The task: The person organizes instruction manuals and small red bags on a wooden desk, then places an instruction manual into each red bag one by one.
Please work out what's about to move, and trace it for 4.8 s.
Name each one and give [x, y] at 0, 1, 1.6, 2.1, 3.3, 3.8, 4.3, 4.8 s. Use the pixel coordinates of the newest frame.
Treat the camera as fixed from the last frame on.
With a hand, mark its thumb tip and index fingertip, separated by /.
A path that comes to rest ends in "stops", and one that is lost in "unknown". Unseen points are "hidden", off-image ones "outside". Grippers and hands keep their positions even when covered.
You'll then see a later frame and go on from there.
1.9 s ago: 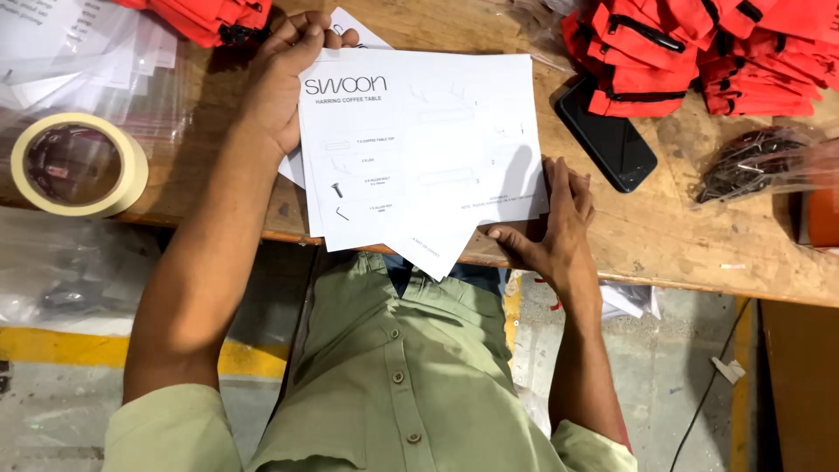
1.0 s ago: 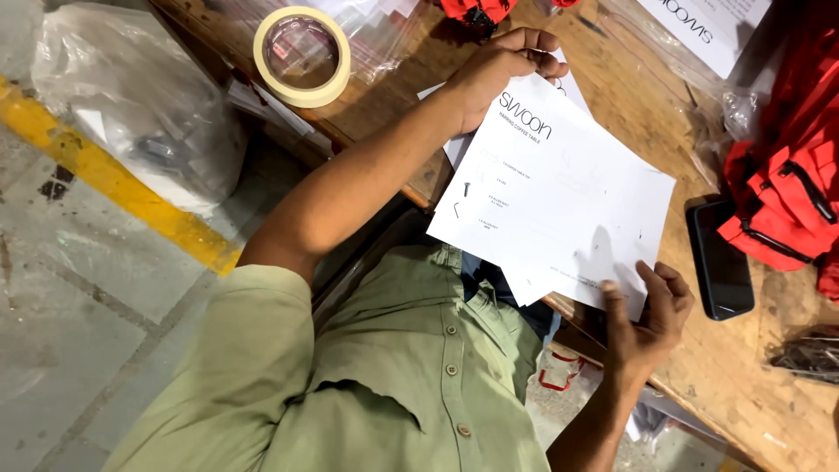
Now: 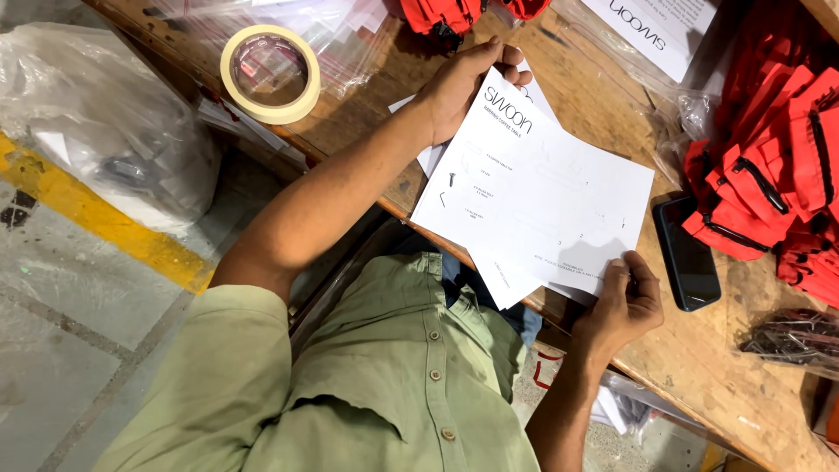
white Swoon instruction manual sheet: [537, 191] [535, 187] [535, 187] [538, 177] [532, 174] [533, 178] [534, 178] [540, 181]
left hand: [496, 37]/[513, 63] [507, 45]/[523, 67] [514, 84]/[529, 62] [510, 84]/[528, 37] [484, 72]/[503, 41] [494, 71]/[501, 65] [490, 67]/[500, 60] [502, 72]/[507, 63]
right hand: [619, 267]/[626, 254] [619, 269]/[619, 256] [620, 270]/[620, 257] [583, 250]/[672, 236] [594, 261]/[635, 232] [623, 266]/[629, 252] stops

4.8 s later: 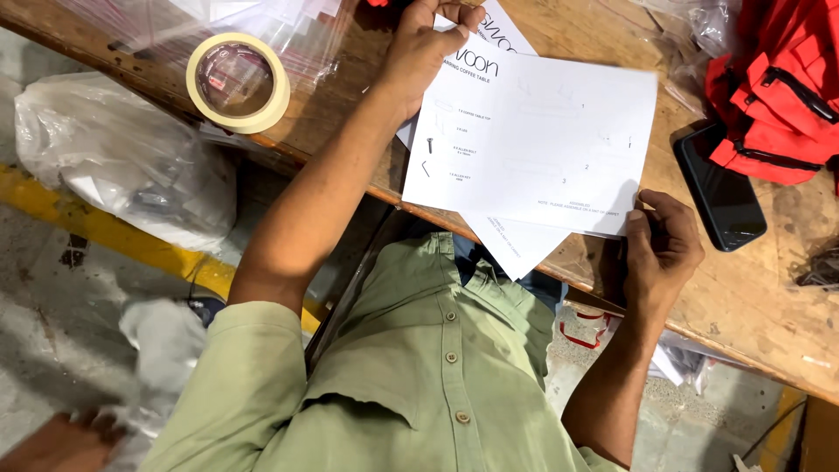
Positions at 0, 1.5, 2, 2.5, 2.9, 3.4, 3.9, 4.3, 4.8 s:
white Swoon instruction manual sheet: [531, 138] [530, 123] [536, 125] [532, 127] [565, 138] [592, 152] [595, 156] [574, 153] [561, 153]
left hand: [470, 29]/[472, 19] [466, 45]/[462, 17] [465, 50]/[469, 12] [465, 47]/outside [492, 59]/[505, 8] [527, 72]/[532, 50] [514, 72]/[526, 64] [510, 55]/[516, 58] [510, 49]/[518, 56]
right hand: [635, 216]/[644, 196] [591, 206]/[651, 160] [608, 207]/[660, 164] [609, 206]/[646, 166] [632, 205]/[678, 176] [660, 225]/[702, 204] [663, 220]/[712, 203] [616, 242]/[684, 205] [611, 249]/[666, 212]

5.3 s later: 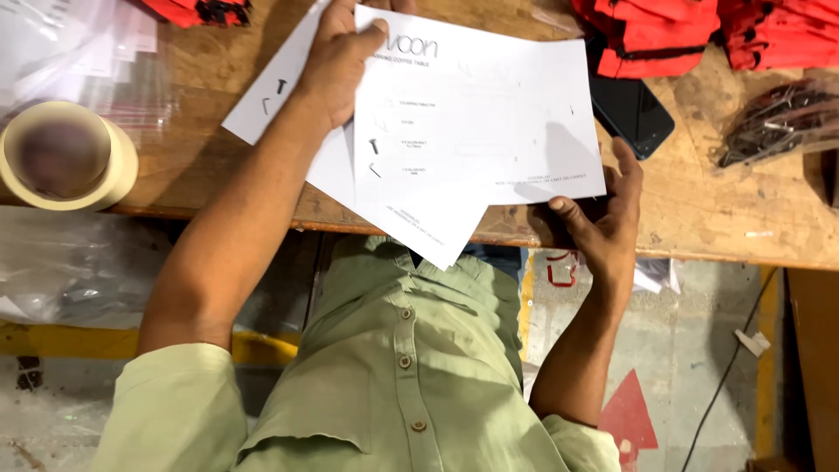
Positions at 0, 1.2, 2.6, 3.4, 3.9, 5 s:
white Swoon instruction manual sheet: [477, 115] [485, 117] [434, 100] [434, 105] [440, 113] [434, 108]
left hand: [388, 26]/[397, 6] [390, 24]/outside outside [397, 39]/outside [381, 47]/outside [386, 35]/outside
right hand: [552, 197]/[617, 145] [554, 198]/[610, 144] [442, 196]/[408, 136] [445, 146]/[450, 81] [431, 76]/[453, 17] [474, 133]/[489, 78]

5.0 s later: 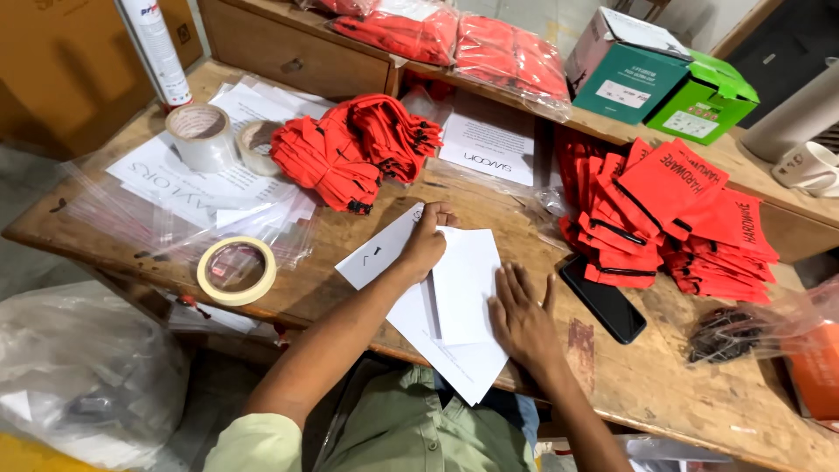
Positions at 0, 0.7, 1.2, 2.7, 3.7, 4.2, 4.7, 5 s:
white Swoon instruction manual sheet: [465, 283] [465, 287] [469, 287] [474, 271] [475, 264] [465, 261] [458, 270] [446, 272]
left hand: [438, 238]/[448, 208] [436, 242]/[446, 210] [449, 234]/[452, 197] [485, 314]/[480, 302] [491, 311]/[477, 303] [496, 315]/[472, 301] [446, 258]/[433, 226] [432, 269]/[430, 230]
right hand: [495, 299]/[505, 268] [488, 291]/[497, 263] [500, 263]/[498, 264] [499, 307]/[490, 286] [521, 287]/[510, 263] [509, 289]/[499, 268] [486, 276]/[481, 267] [456, 263]/[451, 255]

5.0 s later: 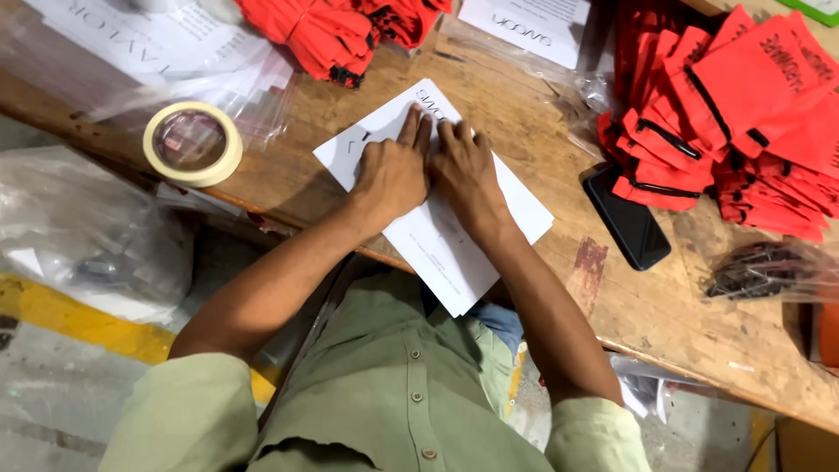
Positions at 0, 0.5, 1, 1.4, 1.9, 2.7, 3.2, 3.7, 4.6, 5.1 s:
white Swoon instruction manual sheet: [433, 177] [471, 180] [449, 173] [422, 174] [418, 59] [636, 176] [647, 179] [664, 185] stops
red HARDWARE drawstring bag: hidden hidden hidden outside outside [493, 126] [478, 149] [498, 150] [486, 153] [494, 161]
left hand: [418, 170]/[420, 118] [434, 166]/[427, 121] [459, 148]/[462, 140] [481, 161]/[477, 158] [429, 109]/[433, 101] [526, 166]/[503, 138] [527, 166]/[531, 166] [543, 170]/[564, 160] [547, 169]/[551, 166] [492, 218]/[499, 218]
right hand: [446, 168]/[443, 155] [480, 201]/[514, 168] [518, 119]/[530, 109] outside [601, 50]/[594, 43] [608, 188]/[643, 152] [581, 183]/[583, 171] [559, 177]/[541, 184] [549, 176]/[536, 181] [553, 170]/[542, 179]

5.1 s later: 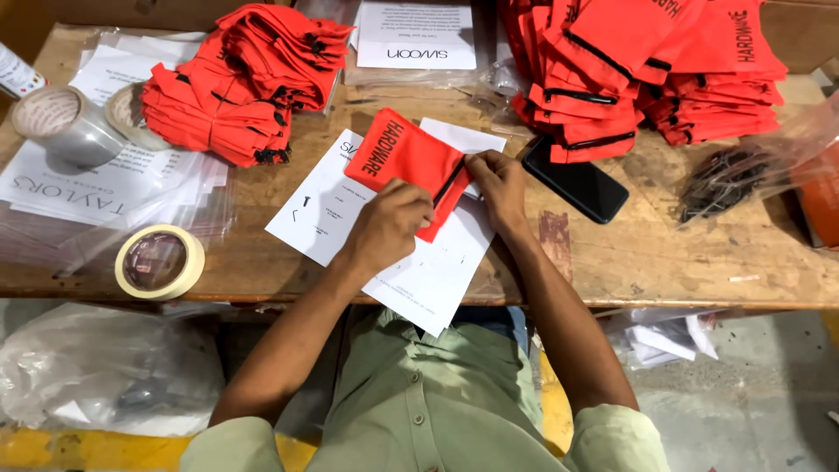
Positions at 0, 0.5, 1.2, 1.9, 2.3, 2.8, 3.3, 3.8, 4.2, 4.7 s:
white Swoon instruction manual sheet: [465, 144] [465, 144] [474, 194] [456, 202] [443, 220] [442, 207] [431, 218] [436, 219] [445, 203] [432, 209]
red HARDWARE drawstring bag: [409, 170] [413, 155] [396, 155] [391, 161] [389, 144] [413, 143] [397, 152] [425, 148] [410, 153] [413, 153]
left hand: [422, 222]/[426, 220] [436, 182]/[434, 177] [427, 178]/[423, 175] [430, 175]/[421, 178] [446, 151]/[444, 150] [420, 194]/[426, 186] [446, 183]/[448, 172] [454, 203]/[461, 186] [443, 207]/[445, 189] [435, 197]/[445, 181]
right hand: [471, 157]/[467, 169] [483, 150]/[484, 151] [483, 221]/[484, 200] [471, 218]/[465, 210] [461, 238]/[451, 225] [468, 219]/[465, 207] [454, 229]/[443, 220] [455, 228]/[446, 221] [473, 211]/[468, 199] [459, 219]/[450, 208]

